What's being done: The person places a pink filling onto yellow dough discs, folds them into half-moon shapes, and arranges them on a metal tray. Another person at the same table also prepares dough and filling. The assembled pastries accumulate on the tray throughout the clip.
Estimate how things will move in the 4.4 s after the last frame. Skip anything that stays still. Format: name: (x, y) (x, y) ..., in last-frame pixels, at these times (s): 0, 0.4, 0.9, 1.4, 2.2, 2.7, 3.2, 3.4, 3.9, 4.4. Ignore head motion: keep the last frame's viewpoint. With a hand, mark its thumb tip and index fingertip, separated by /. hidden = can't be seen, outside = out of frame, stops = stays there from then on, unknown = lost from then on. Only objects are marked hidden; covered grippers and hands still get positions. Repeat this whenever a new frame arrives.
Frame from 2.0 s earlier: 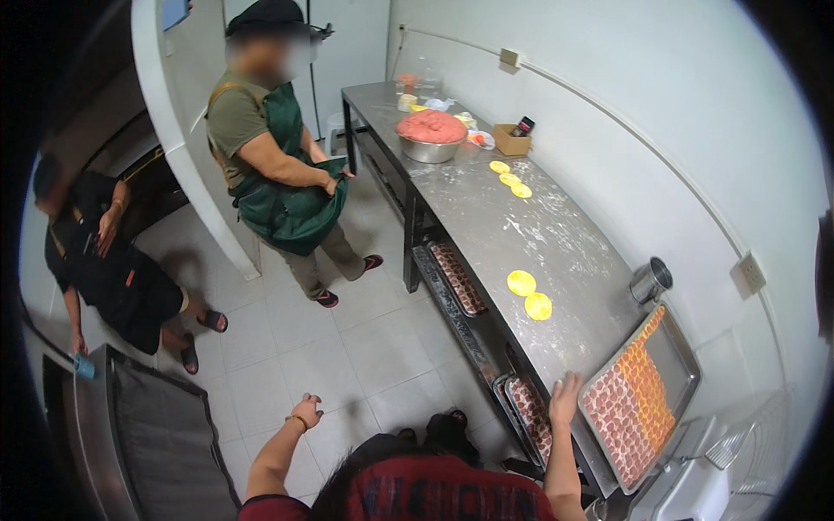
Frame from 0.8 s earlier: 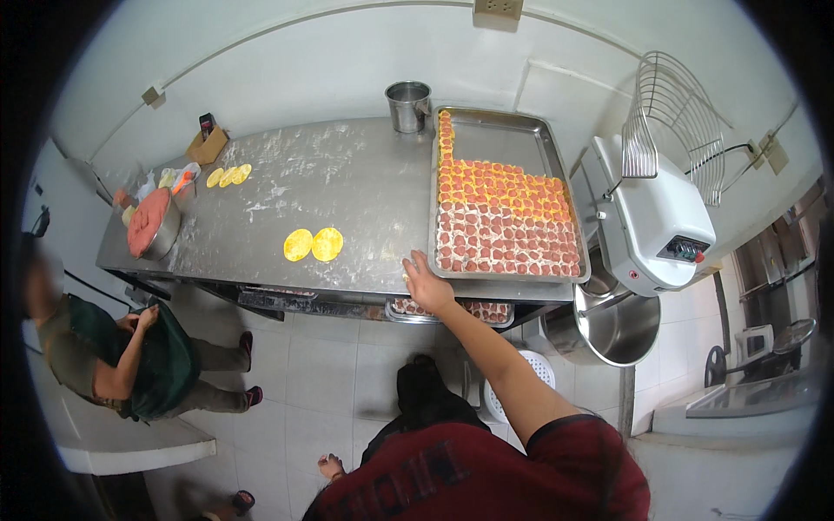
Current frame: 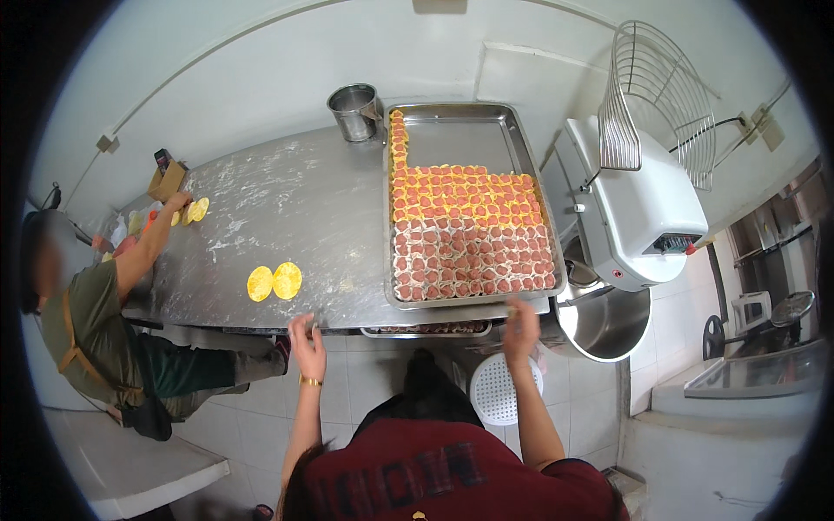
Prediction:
left hand: (315, 331)/(310, 317) (344, 293)/(339, 283) stops
right hand: (511, 311)/(512, 299) (576, 262)/(576, 258) (565, 255)/(565, 257) stops

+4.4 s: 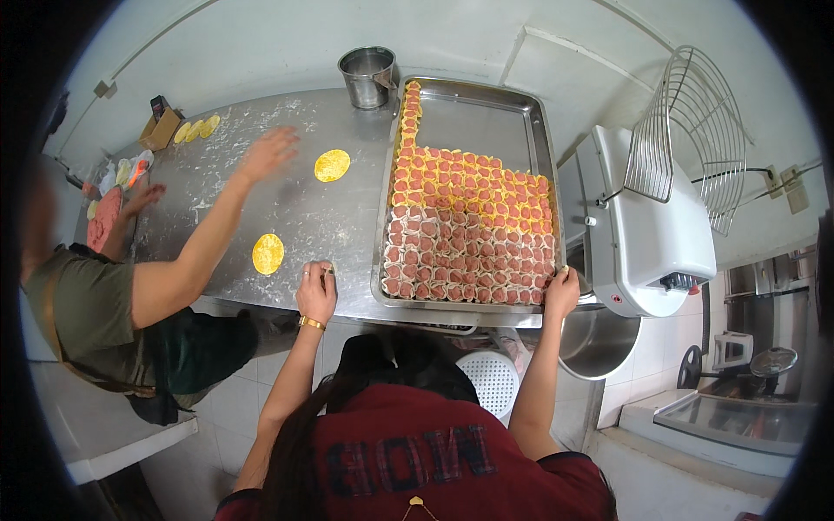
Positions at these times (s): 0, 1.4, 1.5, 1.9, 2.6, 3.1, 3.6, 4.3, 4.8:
left hand: (327, 272)/(326, 267) (328, 272)/(326, 267) (327, 272)/(326, 267) (331, 272)/(329, 266) (349, 251)/(343, 245) (334, 272)/(331, 266) (330, 274)/(328, 271) stops
right hand: (564, 269)/(564, 270) (565, 268)/(563, 270) (565, 268)/(563, 270) (565, 270)/(565, 273) (492, 189)/(494, 191) (565, 269)/(566, 268) (564, 269)/(565, 266) (563, 272)/(565, 269) (562, 277)/(566, 274)

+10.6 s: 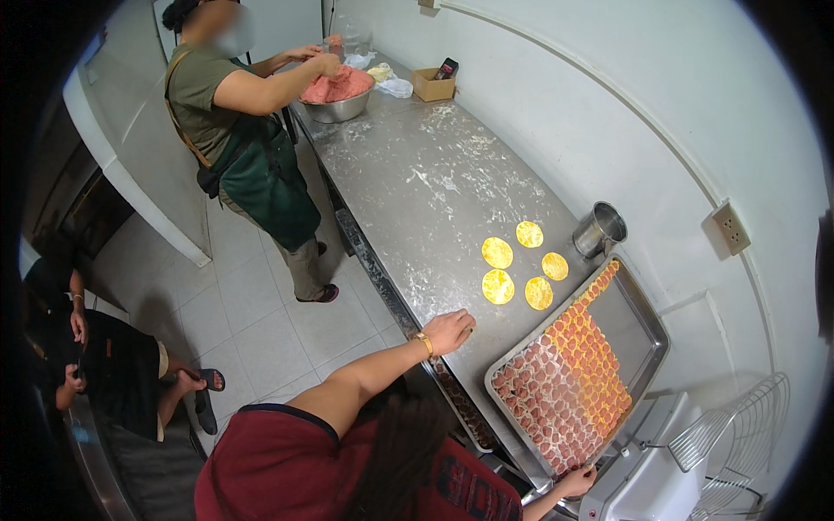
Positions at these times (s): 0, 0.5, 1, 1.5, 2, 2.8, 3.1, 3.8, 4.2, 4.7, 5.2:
yellow dough wrapper: (498, 287) (498, 287) (498, 287) (498, 287) (498, 287) (498, 287) (498, 287) (466, 301) stops
right hand: (592, 465)/(592, 466) (591, 466)/(593, 467) (591, 466)/(592, 466) (590, 466)/(591, 466) (589, 465)/(590, 466) (586, 467)/(590, 466) (585, 456)/(600, 450) (482, 312)/(486, 305) (479, 309)/(483, 303) (468, 319)/(472, 307) (474, 317)/(478, 309)

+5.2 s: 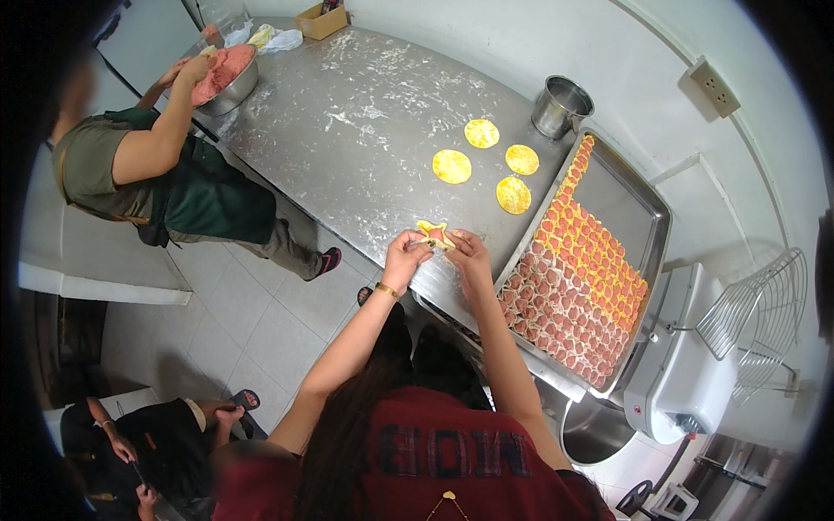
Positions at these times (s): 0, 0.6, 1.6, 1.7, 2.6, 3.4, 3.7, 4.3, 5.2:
yellow dough wrapper: (435, 236) (443, 255) (452, 264) (454, 265) (452, 261) (451, 264) (447, 262) (635, 253) (626, 257)
left hand: (429, 245)/(426, 238) (433, 266)/(431, 257) (449, 274)/(441, 263) (449, 275)/(440, 263) (447, 269)/(441, 256) (443, 267)/(441, 252) (442, 269)/(438, 250) (443, 271)/(439, 262) (444, 272)/(438, 265)
right hand: (450, 246)/(452, 235) (454, 263)/(453, 250) (458, 265)/(452, 259) (460, 264)/(455, 258) (463, 265)/(455, 253) (456, 265)/(448, 256) (451, 264)/(445, 254) (632, 258)/(634, 248) (629, 263)/(621, 252)

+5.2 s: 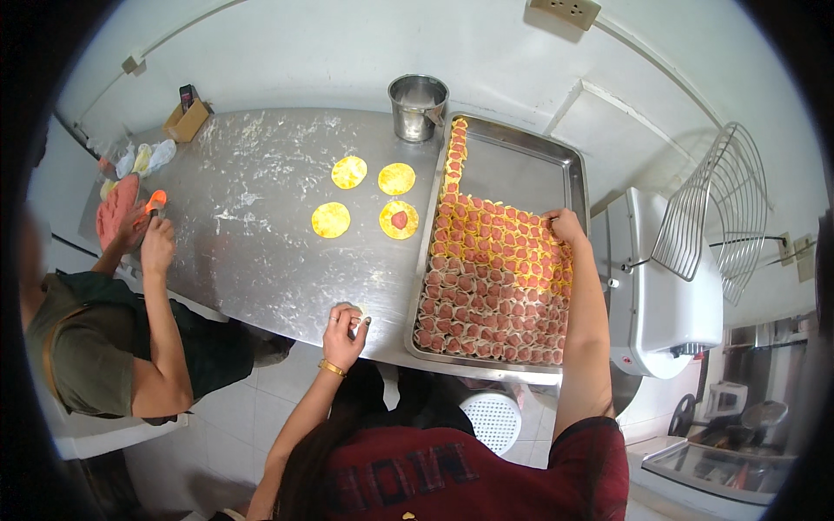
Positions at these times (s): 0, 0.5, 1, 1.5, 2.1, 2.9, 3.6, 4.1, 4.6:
yellow dough wrapper: (399, 219) (399, 219) (402, 218) (367, 272) (354, 299) (357, 296) (353, 297) stops
left hand: (366, 321)/(358, 317) (364, 297)/(360, 293) (389, 230)/(382, 226) (358, 284)/(353, 285) (341, 314)/(338, 313) (343, 311)/(340, 309) (345, 305)/(337, 297) (346, 310)/(334, 295) (343, 307)/(342, 301)
right hand: (555, 224)/(543, 216) (577, 218)/(571, 207) (603, 297)/(600, 284) (575, 247)/(572, 238) (548, 218)/(531, 209) (548, 223)/(535, 216) (420, 271)/(410, 262) (377, 284)/(376, 279) (373, 290)/(376, 289)

